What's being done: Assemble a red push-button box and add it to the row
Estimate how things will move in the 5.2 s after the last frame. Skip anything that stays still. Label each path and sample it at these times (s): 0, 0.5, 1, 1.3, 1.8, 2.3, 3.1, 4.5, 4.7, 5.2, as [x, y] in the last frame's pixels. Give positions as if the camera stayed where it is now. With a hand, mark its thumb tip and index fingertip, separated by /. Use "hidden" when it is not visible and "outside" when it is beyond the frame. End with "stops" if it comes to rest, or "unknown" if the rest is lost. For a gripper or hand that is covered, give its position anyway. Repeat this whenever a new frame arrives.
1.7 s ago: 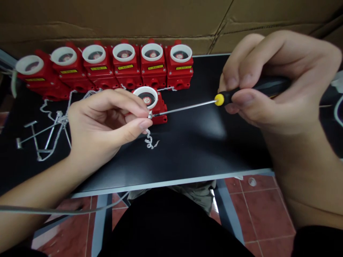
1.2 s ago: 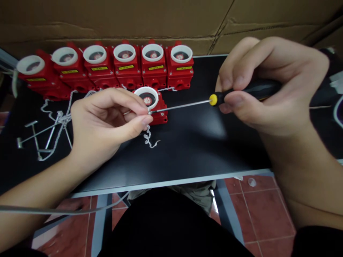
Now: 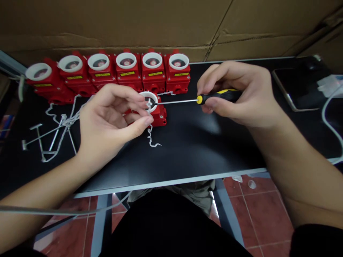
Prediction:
red push-button box: [146, 112] [146, 112] [141, 106] [143, 104] [145, 103] [147, 104] [148, 104] [148, 107] [148, 106] [147, 104]
black and yellow screwdriver: [202, 99] [219, 79] [229, 96] [217, 108] [210, 110] [208, 110] [207, 110] [203, 107] [205, 107] [207, 105]
white string with screw: [150, 132] [159, 114] [184, 126] [182, 127] stops
left hand: [157, 126]/[143, 102] [140, 131]/[137, 83] [143, 124]/[137, 97] [139, 130]/[135, 93] [136, 133]/[133, 92] [145, 122]/[138, 93] [143, 121]/[138, 91] [147, 120]/[144, 96] [148, 120]/[143, 95] [148, 119]/[143, 92]
right hand: [194, 116]/[205, 97] [216, 86]/[221, 73] [227, 104]/[229, 96] [214, 114]/[216, 107] [209, 118]/[212, 108] [205, 117]/[209, 109] [204, 118]/[209, 110] [209, 100]/[207, 104] [212, 101]/[210, 101] [220, 90]/[215, 106]

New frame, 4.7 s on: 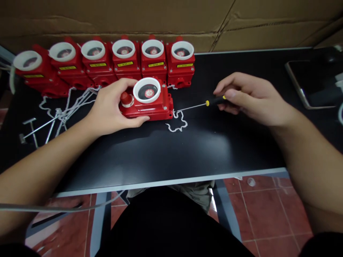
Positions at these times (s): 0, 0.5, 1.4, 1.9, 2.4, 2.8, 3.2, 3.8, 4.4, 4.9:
red push-button box: [146, 101] [146, 99] [145, 96] [142, 92] [141, 92] [142, 93] [141, 90] [145, 98] [141, 93] [139, 90]
black and yellow screwdriver: [209, 103] [211, 101] [209, 97] [207, 97] [206, 99] [205, 96] [206, 96] [206, 99] [207, 97] [212, 94]
white string with screw: [183, 125] [183, 125] [183, 124] [181, 122] [181, 122] [181, 122] [181, 122] [180, 123] [180, 123] [169, 119]
left hand: [147, 116]/[142, 89] [147, 114]/[142, 85] [146, 113]/[141, 82] [143, 109]/[136, 78] [142, 109]/[136, 77] [143, 112]/[137, 79] [143, 109]/[136, 77] [145, 113]/[143, 84] [143, 110]/[137, 79] [143, 112]/[135, 74]
right hand: [218, 95]/[215, 96] [228, 83]/[221, 101] [227, 97]/[224, 91] [221, 105]/[223, 93] [227, 88]/[215, 103] [222, 98]/[223, 92] [225, 90]/[219, 95] [225, 90]/[228, 96] [215, 104]/[216, 95] [216, 98]/[214, 94]

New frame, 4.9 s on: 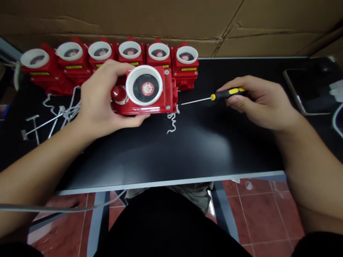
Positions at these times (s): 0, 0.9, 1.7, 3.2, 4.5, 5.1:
red push-button box: [144, 91] [146, 94] [147, 90] [143, 90] [130, 106] [121, 109]
black and yellow screwdriver: [214, 97] [215, 98] [221, 93] [212, 99] [210, 108] [210, 108]
small metal hammer: hidden hidden hidden hidden [239, 105] [235, 98]
left hand: [147, 112]/[142, 75] [150, 113]/[144, 80] [149, 112]/[140, 76] [148, 111]/[139, 77] [127, 119]/[122, 86] [160, 136]/[165, 136]
right hand: [219, 101]/[216, 97] [223, 104]/[224, 95] [226, 101]/[225, 91] [220, 105]/[221, 100] [239, 99]/[244, 96] [235, 105]/[236, 104]

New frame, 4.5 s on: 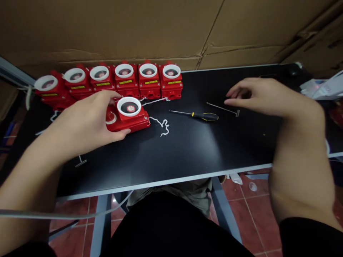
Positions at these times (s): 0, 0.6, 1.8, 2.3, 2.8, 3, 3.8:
red push-button box: [128, 116] [119, 120] stops
white string with screw: [162, 125] [162, 125] [162, 129] [158, 143] [154, 135] [155, 136] [157, 134]
small metal hammer: [224, 109] [219, 103] [180, 115] [179, 124] [172, 128] [170, 132] [170, 133]
left hand: [125, 128]/[120, 100] [154, 141]/[159, 141] [153, 137]/[166, 140] [160, 139]/[160, 142] [160, 132]/[149, 128] [162, 131]/[148, 130] [160, 136]/[160, 130]
right hand: [223, 104]/[227, 101] [221, 109]/[221, 108] [184, 125]/[182, 124] [182, 126]/[181, 134] [174, 132]/[172, 138] [173, 135]/[171, 142] [173, 137]/[171, 144]

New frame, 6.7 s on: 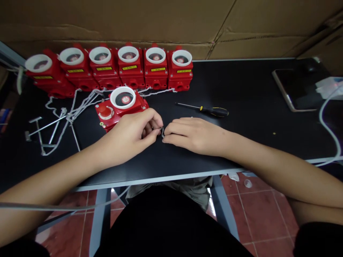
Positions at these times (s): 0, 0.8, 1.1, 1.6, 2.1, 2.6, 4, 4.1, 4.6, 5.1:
small metal hammer: hidden [173, 126] [174, 129] hidden hidden hidden hidden hidden hidden [179, 131]
left hand: [158, 132]/[159, 130] [156, 143]/[155, 144] [161, 133]/[155, 136] [166, 131]/[159, 129] [168, 138]/[162, 129] [162, 129]/[165, 132] [170, 137]/[159, 141] [169, 137]/[160, 141] [168, 138]/[162, 143] [158, 134]/[156, 139]
right hand: [165, 139]/[166, 143] [172, 127]/[173, 126] [171, 128]/[173, 128] [167, 131]/[169, 131] [165, 129]/[166, 127] [164, 129]/[167, 128] [167, 139]/[165, 139] [168, 137]/[165, 140] [165, 137]/[166, 139] [172, 135]/[173, 138]

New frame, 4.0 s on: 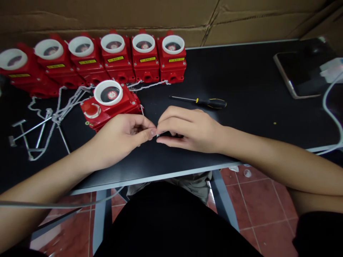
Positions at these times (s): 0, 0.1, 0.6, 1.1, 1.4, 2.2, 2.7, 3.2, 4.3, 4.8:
red push-button box: [110, 104] [110, 104] [110, 104] [110, 104] [110, 104] [110, 104] [110, 104] [114, 105] [158, 118] [179, 84]
white string with screw: [155, 134] [156, 134] [155, 134] [157, 131] [155, 132] [159, 119] [167, 101] [174, 99] hidden hidden
small metal hammer: hidden hidden hidden [172, 127] [174, 125] [182, 120] [200, 104] [217, 98] hidden [202, 113]
left hand: [164, 134]/[153, 139] [163, 134]/[154, 139] [162, 135]/[155, 141] [151, 132]/[150, 137] [140, 132]/[134, 142] [150, 127]/[156, 118] [132, 111]/[139, 115] [118, 100]/[126, 105] [137, 119]/[147, 94] [132, 114]/[140, 92]
right hand: [161, 136]/[159, 136] [161, 134]/[159, 137] [158, 134]/[160, 136] [167, 131]/[168, 135] [170, 130]/[171, 133] [190, 125]/[189, 124] [206, 110]/[210, 111] [216, 107]/[225, 103] [156, 137]/[152, 96] unknown

